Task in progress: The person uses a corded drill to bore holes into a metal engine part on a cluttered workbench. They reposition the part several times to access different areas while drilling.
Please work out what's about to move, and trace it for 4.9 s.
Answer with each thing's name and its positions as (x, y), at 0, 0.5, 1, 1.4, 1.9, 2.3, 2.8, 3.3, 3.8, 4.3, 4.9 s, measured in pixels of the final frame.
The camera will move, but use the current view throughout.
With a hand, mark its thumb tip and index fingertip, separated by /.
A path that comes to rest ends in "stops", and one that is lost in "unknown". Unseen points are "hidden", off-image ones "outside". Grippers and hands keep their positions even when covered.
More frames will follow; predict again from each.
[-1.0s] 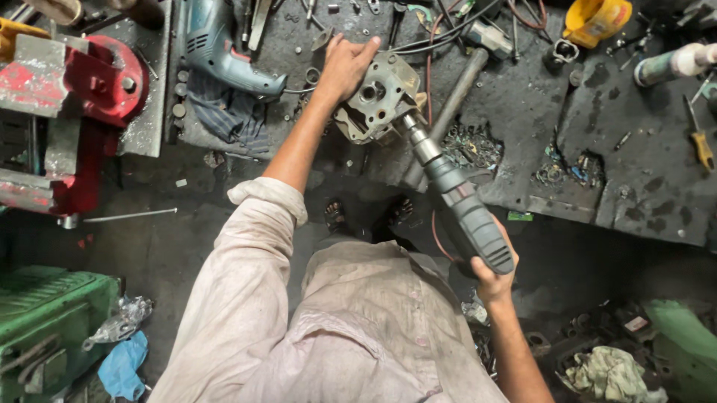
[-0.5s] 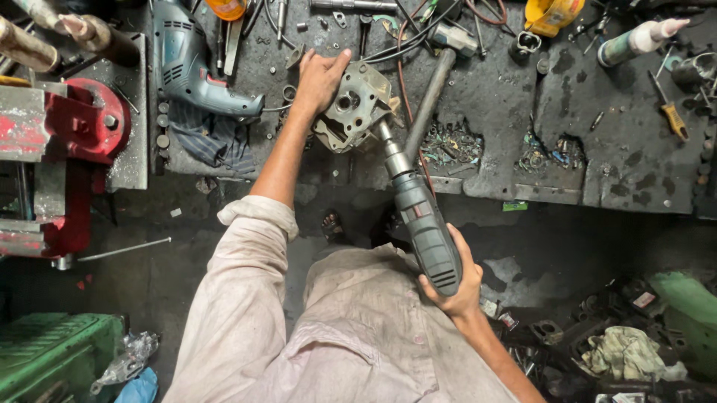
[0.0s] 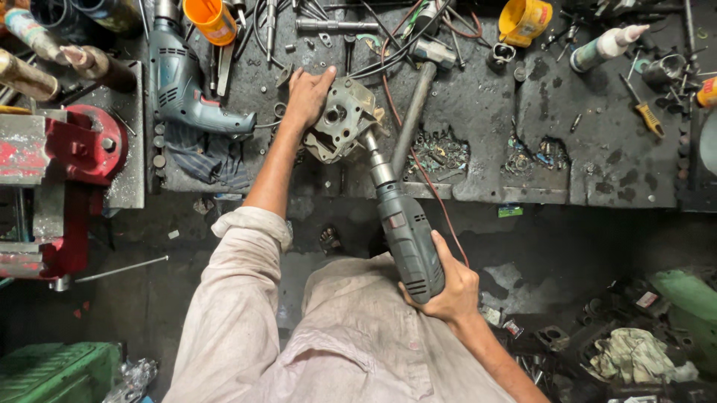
dark grey corded drill: (401, 224) (402, 225) (452, 180) (483, 146) (462, 131) (454, 175) (433, 202) (428, 206) (431, 190) (413, 142) (411, 220)
left hand: (338, 64)/(336, 89) (339, 63)/(335, 92) (341, 63)/(333, 92) (343, 63)/(335, 91) (340, 61)/(329, 93) (339, 62)/(325, 94) (336, 56)/(327, 86) (343, 57)/(329, 81) (353, 57)/(342, 79) (354, 54)/(347, 75) (349, 58)/(343, 79)
right hand: (401, 283)/(438, 229) (401, 282)/(438, 227) (485, 228)/(484, 195) (551, 150)/(521, 170) (511, 163)/(504, 109) (496, 222)/(485, 186) (474, 229)/(428, 235) (452, 247)/(435, 232) (440, 250)/(465, 179) (428, 188)/(457, 128) (415, 272)/(448, 214)

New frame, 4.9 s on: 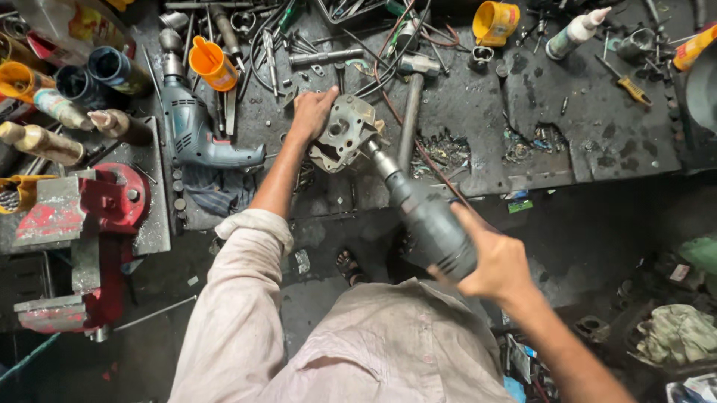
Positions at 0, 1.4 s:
dark grey corded drill: (426, 218) (403, 230)
right hand: (439, 268)/(460, 207) (400, 291)/(439, 228)

